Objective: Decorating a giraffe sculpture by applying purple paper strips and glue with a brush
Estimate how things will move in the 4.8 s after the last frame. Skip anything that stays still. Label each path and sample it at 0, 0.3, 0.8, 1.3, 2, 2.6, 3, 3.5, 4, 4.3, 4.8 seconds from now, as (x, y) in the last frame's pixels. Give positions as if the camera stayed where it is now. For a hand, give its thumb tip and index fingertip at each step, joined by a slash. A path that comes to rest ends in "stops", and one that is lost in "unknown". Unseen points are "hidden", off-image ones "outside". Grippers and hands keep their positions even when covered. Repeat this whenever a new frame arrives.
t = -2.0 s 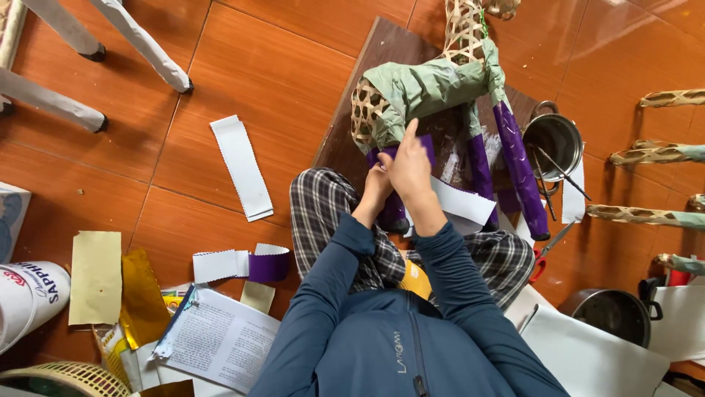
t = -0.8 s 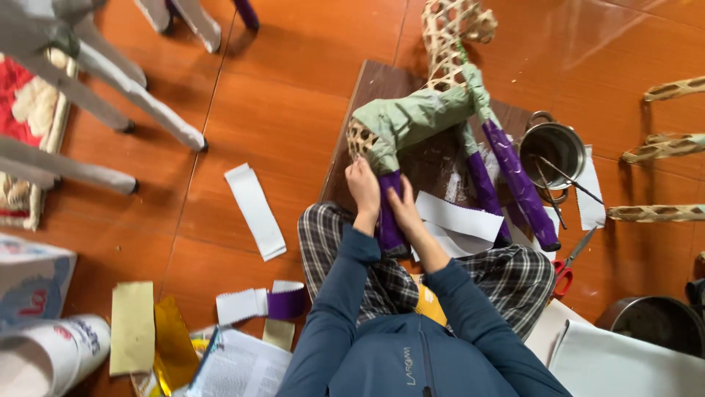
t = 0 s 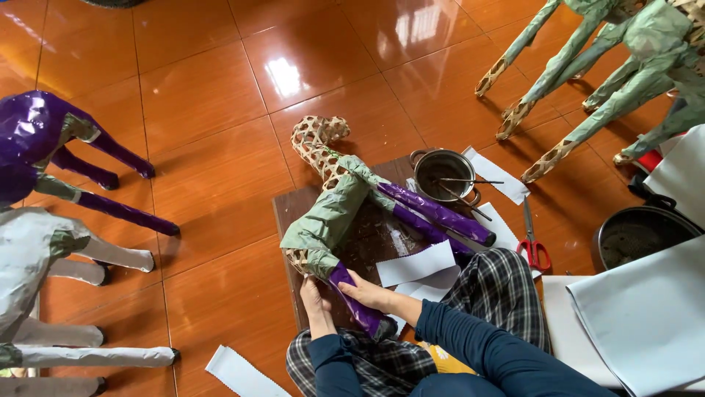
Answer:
bamboo giraffe sculpture with purple legs: (334, 212) (332, 213) (248, 197) (196, 274) (197, 286) (247, 251) stops
purple paper strip with white back: (339, 278) (337, 275) (284, 253) (266, 263) (258, 262) (282, 268) stops
purple paper strip with white back: (416, 265) (416, 265) (416, 265) (416, 265) (416, 265) (386, 289) (406, 298) (405, 274) (413, 289) (414, 288) (448, 261)
left hand: (320, 273)/(315, 262) (307, 264)/(309, 260) (283, 326)/(282, 305) (267, 345)/(240, 335) (258, 395)/(274, 379) (367, 342)/(366, 338) (407, 300)/(399, 276) (395, 270)/(397, 272) (406, 282)/(406, 278) (406, 284)/(404, 280) (396, 300)/(402, 303)
right hand: (334, 287)/(336, 272) (336, 309)/(339, 278) (308, 287)/(291, 262) (306, 321)/(295, 285) (361, 275)/(351, 272) (408, 281)/(412, 273) (397, 289)/(396, 289) (400, 260)/(391, 253) (408, 276)/(408, 274) (403, 272)/(413, 284) (411, 264)/(415, 266)

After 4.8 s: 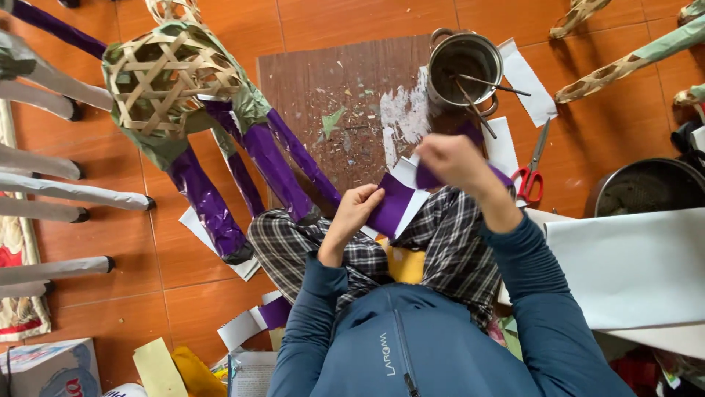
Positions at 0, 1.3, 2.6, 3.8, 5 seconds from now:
thin glue brush: (475, 107) (475, 107) (454, 111) (378, 195) (392, 136)
purple paper strip with white back: (457, 171) (399, 187) (375, 158) (374, 147) (389, 185)
purple paper strip with white back: (391, 205) (390, 195) (375, 145) (372, 138) (381, 160)
left hand: (386, 193)/(391, 198) (390, 223)/(394, 206) (376, 198)/(361, 175) (374, 193)/(370, 197) (381, 232)/(385, 229)
right hand: (414, 161)/(417, 164) (418, 152)/(384, 167) (453, 129)/(453, 122) (409, 226)/(399, 211) (411, 171)/(402, 151)

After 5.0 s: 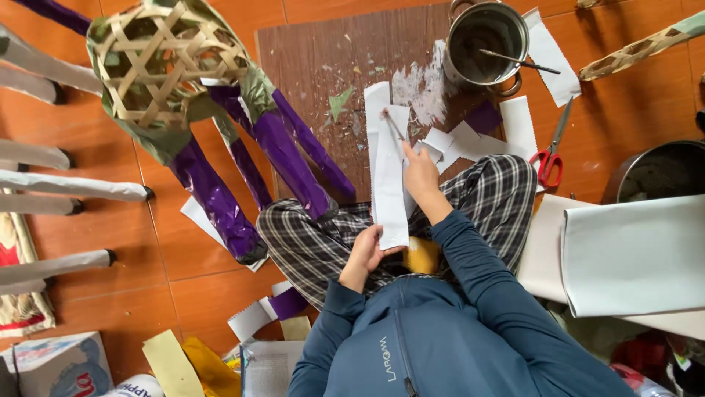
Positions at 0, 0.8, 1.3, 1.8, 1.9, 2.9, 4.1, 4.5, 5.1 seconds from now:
thin glue brush: (397, 132) (450, 117) (519, 132) stops
purple paper strip with white back: (391, 179) (389, 197) (416, 156) (340, 263) (292, 291) (213, 175) (206, 160) (213, 167) (205, 162)
left hand: (383, 228)/(388, 224) (387, 237)/(391, 226) (412, 191)/(406, 163) (211, 339)/(217, 307) (185, 340)/(188, 327) (156, 215)/(152, 214) (192, 171)/(193, 150) (176, 169)/(174, 162) (189, 166)/(189, 156)
right hand: (414, 164)/(404, 142) (464, 112)/(462, 107) (438, 162)/(429, 148) (305, 218)/(293, 206) (393, 262)/(384, 258) (257, 113)/(255, 107) (246, 131)/(249, 138) (265, 129)/(269, 136) (208, 155)/(211, 159)

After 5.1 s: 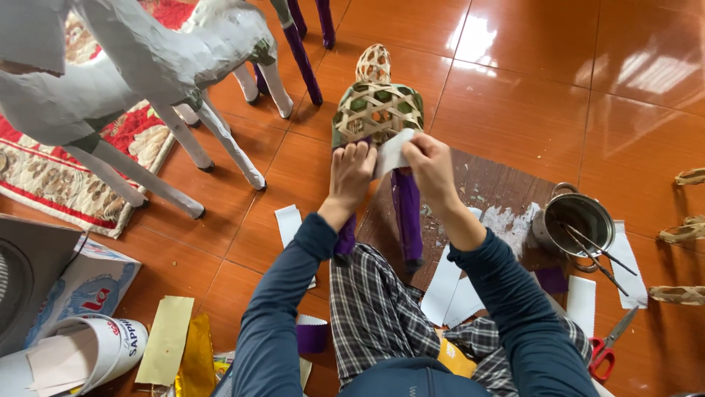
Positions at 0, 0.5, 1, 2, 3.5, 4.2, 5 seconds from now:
purple paper strip with white back: (386, 154) (348, 143) (350, 150) (347, 170) (339, 155) (335, 153) (353, 148)
left hand: (365, 154)/(371, 149) (341, 141)/(341, 144) (332, 136)/(338, 137) (341, 134)/(337, 132) (362, 197)/(323, 162) (355, 223)/(343, 193) (395, 297)/(401, 293)
right hand: (403, 147)/(400, 151) (364, 130)/(356, 127) (368, 157)/(380, 121) (370, 168)/(377, 133) (368, 163)/(328, 146) (344, 146)/(316, 136) (442, 297)/(445, 290)

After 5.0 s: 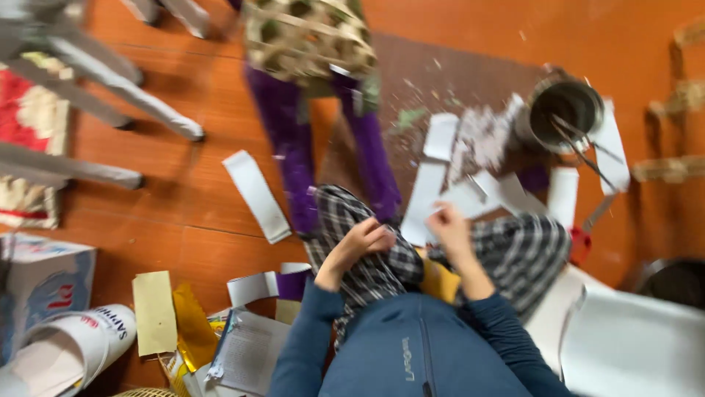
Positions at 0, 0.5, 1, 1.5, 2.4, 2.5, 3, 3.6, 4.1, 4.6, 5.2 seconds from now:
thin glue brush: (584, 157) (607, 141) (567, 145) (555, 166) (431, 208) (444, 217) (441, 229) (470, 170) (462, 145) (510, 146) (555, 140)
purple paper strip with white back: (428, 182) (429, 177) (431, 174) (432, 175) (420, 169) (422, 170) (421, 164) (424, 174) (423, 178) (423, 180) (419, 185)
left hand: (383, 225)/(389, 218) (416, 227)/(399, 206) (411, 217)/(406, 203) (421, 205)/(419, 207) (411, 211)/(407, 208) (409, 206)/(406, 205) (402, 193)/(406, 189) (409, 204)/(409, 203) (411, 207)/(406, 208) (411, 211)/(407, 209) (410, 214)/(406, 212)
right hand: (432, 210)/(435, 203) (555, 163)/(559, 151) (532, 178)/(539, 169) (533, 179)/(526, 174) (445, 253)/(439, 234) (452, 265)/(446, 248) (455, 279)/(445, 262) (471, 206)/(465, 188) (459, 179)/(455, 159) (495, 167)/(502, 151) (544, 176)/(542, 163)

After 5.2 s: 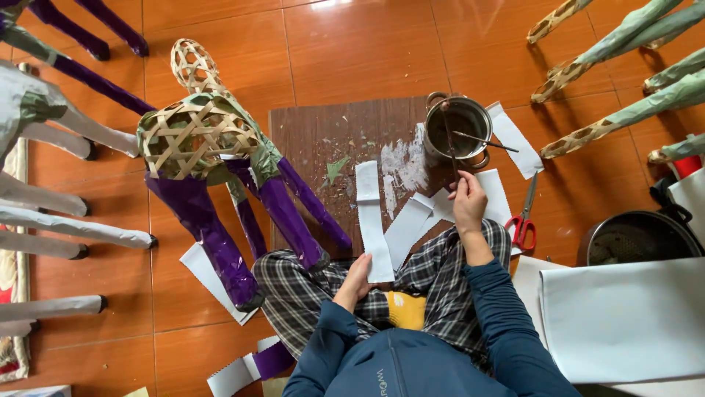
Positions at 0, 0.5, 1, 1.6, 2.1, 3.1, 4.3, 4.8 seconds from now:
bamboo giraffe sculpture with purple legs: (202, 138) (202, 138) (220, 120) (233, 137) (278, 135) (256, 145) stops
purple paper strip with white back: (182, 195) (182, 195) (196, 178) (196, 188) (240, 184) (224, 187) stops
purple paper strip with white back: (371, 221) (383, 224) (399, 188) (375, 186) (357, 208) (301, 196) (280, 206) hidden
left hand: (373, 249)/(370, 248) (373, 227)/(382, 222) (315, 219)/(339, 208) (315, 277)/(304, 235) (320, 212)/(372, 203) (301, 191)/(308, 187) (256, 186)/(290, 198) (310, 183)/(303, 153)
right hand: (463, 179)/(458, 169) (440, 191)/(440, 197) (423, 196)/(418, 181) (378, 193)/(384, 193) (369, 210)/(367, 208) (309, 186)/(317, 191) (294, 208)/(299, 189) (307, 203)/(309, 177)

